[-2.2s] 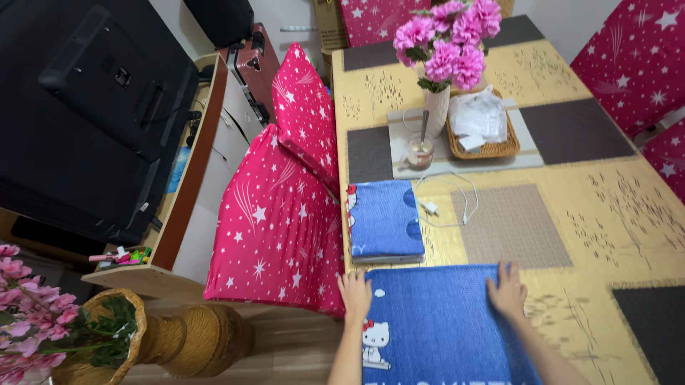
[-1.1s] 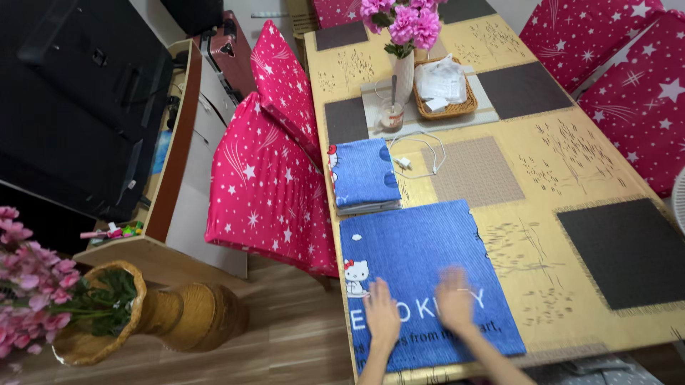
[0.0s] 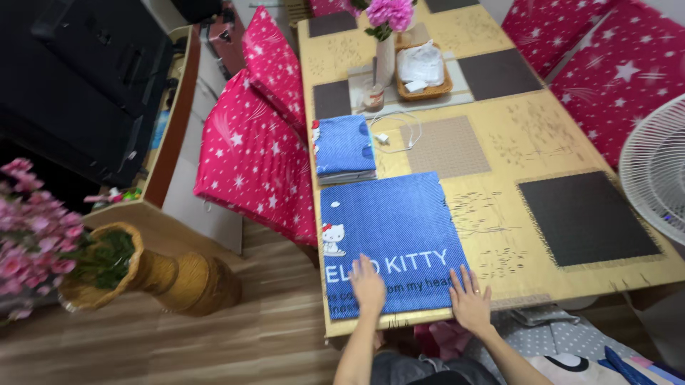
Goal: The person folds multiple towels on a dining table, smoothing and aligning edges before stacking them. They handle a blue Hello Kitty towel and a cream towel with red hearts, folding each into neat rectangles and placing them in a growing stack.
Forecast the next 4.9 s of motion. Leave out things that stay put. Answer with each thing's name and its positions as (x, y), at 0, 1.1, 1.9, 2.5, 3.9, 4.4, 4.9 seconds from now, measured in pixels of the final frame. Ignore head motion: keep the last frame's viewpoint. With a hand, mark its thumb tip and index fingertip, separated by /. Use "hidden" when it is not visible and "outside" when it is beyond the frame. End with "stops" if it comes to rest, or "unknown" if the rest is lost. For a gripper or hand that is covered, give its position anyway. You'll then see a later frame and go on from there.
blue Hello Kitty towel: (390, 242) (397, 241) (395, 242) (396, 243) (398, 235) (394, 232) (392, 224)
left hand: (375, 272)/(370, 257) (365, 304)/(355, 286) (365, 304)/(355, 286) (365, 305)/(354, 286) (349, 250)/(334, 236) (353, 232)/(341, 218) (368, 216)/(362, 201)
right hand: (449, 287)/(451, 265) (439, 307)/(441, 282) (455, 292)/(472, 271) (435, 285)/(441, 261) (430, 237)/(444, 219) (420, 222)/(427, 202) (393, 210)/(393, 194)

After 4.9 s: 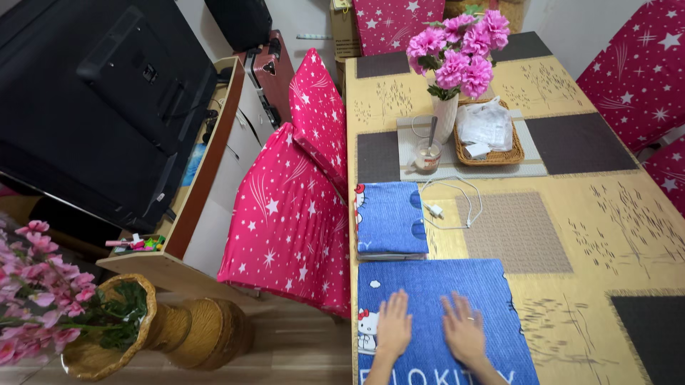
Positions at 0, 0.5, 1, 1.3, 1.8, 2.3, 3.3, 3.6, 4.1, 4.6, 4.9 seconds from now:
blue Hello Kitty towel: (440, 335) (440, 324) (443, 328) (447, 338) (465, 378) outside (512, 377) outside outside (463, 370) (465, 383)
left hand: (410, 317)/(402, 295) (415, 303)/(408, 283) (416, 306)/(409, 285) (442, 316)/(446, 288) (516, 347)/(523, 331) (456, 345)/(465, 325) outside outside outside (383, 313)/(379, 305) (389, 346)/(386, 336)
right hand: (442, 317)/(443, 294) (425, 297)/(422, 276) (501, 288)/(515, 268) (522, 348)/(538, 345) outside/(548, 368) outside/(645, 372) outside outside outside (548, 328)/(550, 323) (535, 336)/(546, 331)

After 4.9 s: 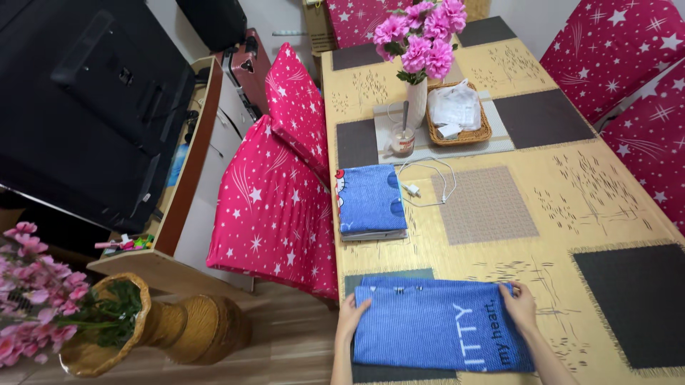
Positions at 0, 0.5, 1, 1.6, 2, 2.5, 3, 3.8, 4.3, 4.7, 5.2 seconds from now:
blue Hello Kitty towel: (439, 324) (441, 315) (442, 315) (440, 314) (442, 311) (439, 311) (439, 312) (441, 311) (439, 313) (440, 316) (443, 319)
left hand: (371, 298)/(369, 291) (358, 296)/(359, 291) (364, 289)/(361, 288) (360, 298)/(358, 292) (359, 293)/(358, 287) (358, 295)/(352, 286) (388, 287)/(388, 277) (435, 300)/(431, 277) (387, 285)/(378, 265) (410, 327)/(406, 305) (368, 337)/(353, 329)
right hand: (499, 279)/(509, 275) (520, 285)/(518, 284) (508, 284)/(516, 283) (507, 289)/(514, 286) (513, 285)/(519, 283) (508, 286)/(513, 284) (477, 292)/(484, 279) (479, 287)/(490, 264) (477, 289)/(490, 269) (447, 329)/(447, 302) (451, 344)/(454, 317)

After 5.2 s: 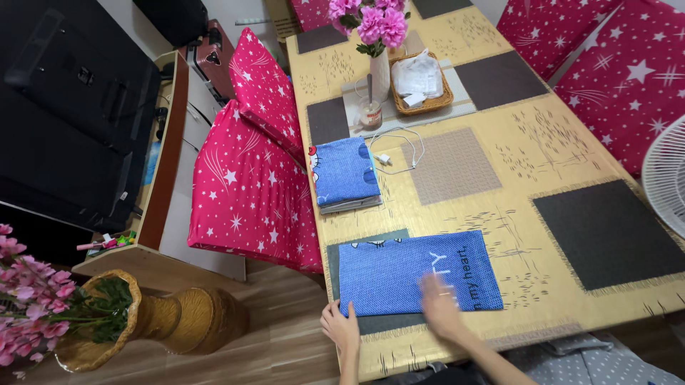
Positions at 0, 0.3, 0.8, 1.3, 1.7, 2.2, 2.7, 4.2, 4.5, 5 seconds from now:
left hand: (350, 300)/(336, 296) (346, 302)/(339, 304) (341, 300)/(338, 299) (412, 313)/(406, 291) (412, 316)/(404, 292) (412, 314)/(404, 291) (412, 315)/(403, 291) (410, 277)/(405, 257) (373, 281)/(364, 262) (360, 275)/(353, 270)
right hand: (425, 294)/(426, 270) (445, 306)/(444, 281) (466, 305)/(473, 279) (421, 317)/(418, 294) (467, 297)/(482, 279) (457, 278)/(465, 255) (407, 278)/(401, 259) (410, 276)/(409, 256) (448, 271)/(451, 249) (416, 262)/(426, 231)

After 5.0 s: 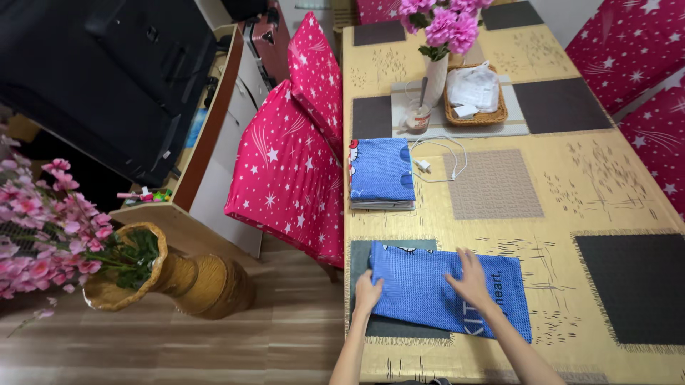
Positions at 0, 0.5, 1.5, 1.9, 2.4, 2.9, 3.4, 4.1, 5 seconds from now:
blue Hello Kitty towel: (447, 289) (451, 277) (469, 252) (468, 322) (472, 298) (470, 297) (472, 299) (464, 302) (466, 303)
left hand: (383, 275)/(376, 269) (420, 263)/(425, 241) (431, 289)/(439, 283) (430, 381)/(433, 370) (441, 256)/(428, 247) (439, 262)/(430, 254) (436, 317)/(422, 296) (428, 319)/(427, 313) (454, 324)/(454, 305)
right hand: (442, 274)/(458, 245) (469, 231)/(461, 224) (520, 289)/(514, 277) outside/(507, 378) (505, 270)/(507, 263) (501, 268)/(509, 270) (505, 300)/(519, 303) (501, 335)/(497, 335) (467, 339)/(470, 320)

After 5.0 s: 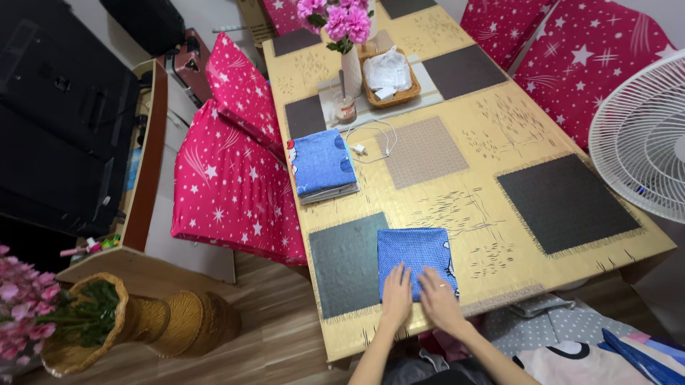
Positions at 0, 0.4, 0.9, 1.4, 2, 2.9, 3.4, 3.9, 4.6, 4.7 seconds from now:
blue Hello Kitty towel: (416, 263) (414, 267) (414, 266) (419, 267) (409, 259) (321, 166) (328, 170) (317, 144) (322, 154) (321, 148)
left hand: (410, 284)/(407, 268) (415, 291)/(408, 270) (418, 281)/(414, 261) (410, 258)/(407, 238) (383, 262)/(379, 258) (306, 180)/(300, 177) (303, 166)/(311, 167) (284, 137)/(293, 132) (305, 169)/(287, 161) (299, 162)/(277, 152)
right hand: (423, 294)/(422, 277) (437, 278)/(453, 258) (433, 260)/(445, 239) (425, 263)/(435, 239) (426, 257)/(426, 256) (337, 163)/(342, 158) (333, 191)/(336, 186) (365, 135)/(344, 146) (345, 145)/(339, 131) (339, 135)/(327, 124)

